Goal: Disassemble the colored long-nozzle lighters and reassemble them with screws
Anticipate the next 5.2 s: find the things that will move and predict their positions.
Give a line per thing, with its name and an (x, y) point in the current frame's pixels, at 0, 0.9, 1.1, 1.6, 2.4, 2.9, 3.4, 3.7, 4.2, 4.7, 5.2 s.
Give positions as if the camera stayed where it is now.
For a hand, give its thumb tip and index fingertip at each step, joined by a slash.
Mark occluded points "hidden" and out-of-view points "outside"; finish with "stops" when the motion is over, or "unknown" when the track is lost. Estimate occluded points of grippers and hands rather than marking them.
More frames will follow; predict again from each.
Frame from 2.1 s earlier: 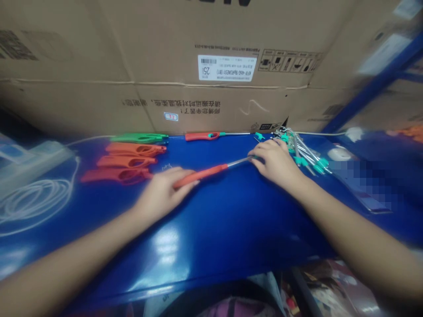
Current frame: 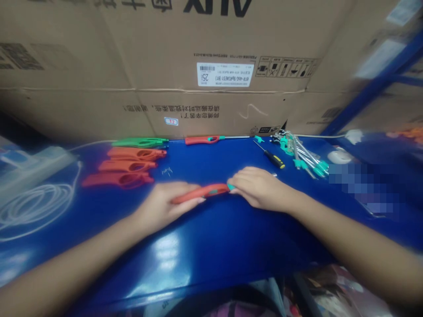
orange long-nozzle lighter: (208, 191) (211, 200) (221, 194) (217, 189) (215, 202) (227, 200) (233, 198) stops
small teal nozzle collar: (231, 188) (232, 195) (233, 191) (237, 181) (241, 188) (244, 193) hidden hidden hidden hidden hidden
black and yellow screwdriver: (273, 158) (273, 158) (273, 158) (265, 151) (187, 178) (196, 167) (230, 162) (228, 166) (226, 170) stops
tiny silver screw: hidden hidden hidden hidden hidden (165, 168) (200, 172) (198, 178) (196, 182) (194, 182) (197, 184)
left hand: (203, 202)/(205, 192) (205, 210)/(207, 197) (211, 207)/(213, 191) (197, 201)/(200, 189) (200, 214)/(206, 202) (204, 217)/(212, 198) (205, 198)/(213, 193) (198, 187)/(207, 184) (196, 185)/(203, 181) (196, 180)/(202, 184) (199, 182)/(204, 190)
right hand: (232, 191)/(229, 188) (232, 197)/(231, 197) (238, 187)/(237, 191) (261, 154)/(268, 150) (199, 180)/(201, 178) (211, 163)/(213, 165) (244, 151)/(243, 157) (242, 156)/(240, 161) (239, 159)/(237, 164) stops

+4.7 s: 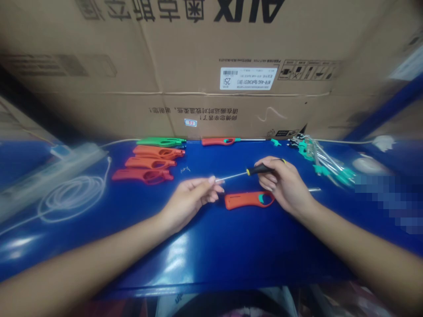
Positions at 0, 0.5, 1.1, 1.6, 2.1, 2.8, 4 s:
black and yellow screwdriver: (252, 171) (252, 171) (255, 173) (256, 175) (258, 176) stops
tiny silver screw: (215, 181) (219, 184) (224, 188) (224, 191) (226, 193) (224, 196) (226, 192)
left hand: (218, 179)/(222, 183) (221, 181)/(224, 190) (225, 188)/(228, 196) (226, 193)/(229, 196) (228, 194)/(231, 205) (227, 190)/(229, 207) (228, 194)/(228, 202)
right hand: (261, 161)/(259, 166) (262, 162)/(259, 167) (261, 160)/(260, 168) (261, 162)/(262, 167) (265, 164)/(265, 168) (264, 162)/(265, 167) (267, 158)/(270, 165)

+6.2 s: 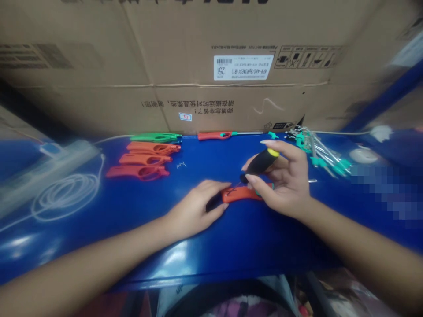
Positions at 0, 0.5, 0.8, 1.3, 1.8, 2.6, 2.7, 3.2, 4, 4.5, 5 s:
black and yellow screwdriver: (258, 166) (240, 169) (234, 168) (227, 164) (212, 167) (233, 168) (228, 165) (230, 165) (228, 173) stops
left hand: (226, 205)/(234, 186) (231, 205)/(238, 191) (232, 204)/(235, 192) (231, 203)/(237, 193) (230, 203)/(236, 190) (231, 202)/(236, 188) (231, 202)/(236, 190) (230, 202)/(236, 192) (237, 201)/(234, 192) (228, 201)/(234, 193) (226, 202)/(237, 192)
right hand: (248, 180)/(264, 145) (238, 177)/(226, 147) (219, 174)/(214, 157) (225, 157)/(205, 146) (208, 175)/(200, 162) (228, 174)/(218, 168) (229, 170)/(216, 160) (222, 175)/(216, 160) (232, 173)/(209, 160) (226, 176)/(213, 159) (229, 177)/(217, 165)

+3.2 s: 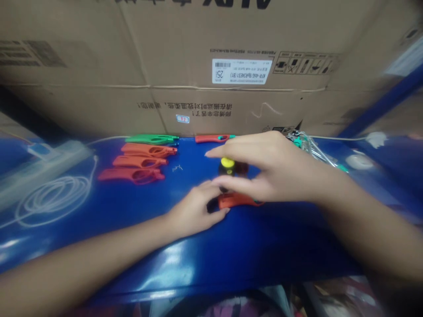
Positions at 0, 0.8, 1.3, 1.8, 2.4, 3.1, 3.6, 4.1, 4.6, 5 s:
black and yellow screwdriver: (226, 173) (224, 181) (227, 177) (226, 179) (222, 179) (224, 177) (221, 178) (222, 175) (233, 175) (226, 183)
right hand: (217, 183)/(212, 166) (227, 181)/(204, 167) (222, 185)/(209, 165) (224, 186)/(213, 172) (226, 174)/(207, 163) (220, 185)/(214, 169) (219, 181)/(215, 168) (221, 176)/(207, 165) (221, 175)/(216, 157) (221, 190)/(208, 177)

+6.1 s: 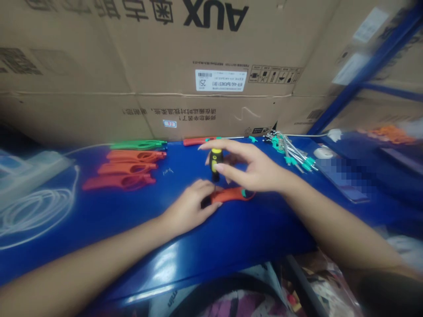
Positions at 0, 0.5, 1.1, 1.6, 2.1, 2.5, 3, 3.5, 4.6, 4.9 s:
orange long-nozzle lighter: (235, 194) (239, 193) (240, 192) (240, 192) (239, 192) (238, 190) (210, 149) (206, 146) stops
small teal nozzle collar: hidden (257, 185) (259, 185) (259, 185) (257, 183) (255, 183) (227, 147) (220, 143) stops
black and yellow screwdriver: (216, 167) (268, 135) (284, 134) (279, 149) hidden hidden hidden (279, 156) stops
green lighter casing half: (137, 146) (137, 146) (137, 146) (137, 146) (137, 146) (137, 146) (137, 146) (137, 146) (154, 144) (155, 144)
left hand: (220, 202)/(224, 196) (218, 203)/(224, 191) (218, 203)/(226, 192) (219, 202)/(226, 192) (219, 204)/(225, 193) (222, 199)/(222, 193) (198, 152)/(197, 153) (194, 149)/(193, 151) (155, 149)/(150, 152) (148, 146)/(146, 152)
right hand: (217, 170)/(203, 155) (262, 135)/(265, 127) (279, 137)/(282, 135) (275, 158)/(276, 156) (275, 157)/(277, 156) (269, 146)/(270, 146) (252, 145)/(248, 146) (242, 162)/(240, 165) (242, 166)/(239, 167) (242, 166)/(239, 167)

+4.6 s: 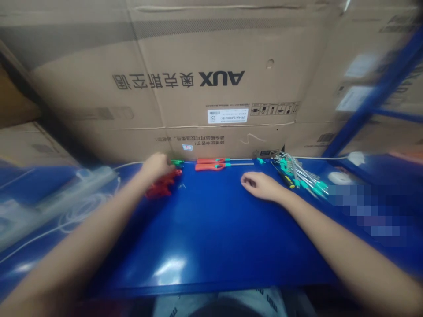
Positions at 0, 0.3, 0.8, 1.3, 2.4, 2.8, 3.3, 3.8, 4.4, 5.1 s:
green lighter casing half: (173, 164) (174, 164) (201, 168) (230, 193) (222, 197) (221, 197) (220, 195) stops
green lighter casing half: hidden hidden hidden hidden hidden hidden (228, 192) (229, 211) (225, 213) (223, 210)
left hand: (174, 167)/(170, 170) (170, 165)/(168, 169) (203, 170)/(199, 171) (235, 204)/(234, 200) (213, 203)/(217, 192) (213, 204)/(216, 192) (213, 203)/(215, 189) (211, 201)/(214, 189) (211, 201)/(214, 189) (210, 207)/(216, 200)
right hand: (246, 186)/(243, 186) (246, 185)/(243, 186) (243, 182)/(237, 177) (244, 203)/(240, 203) (234, 209)/(234, 196) (234, 208)/(233, 197) (238, 187)/(234, 187) (240, 200)/(243, 204) (235, 206)/(243, 205) (232, 204)/(232, 200)

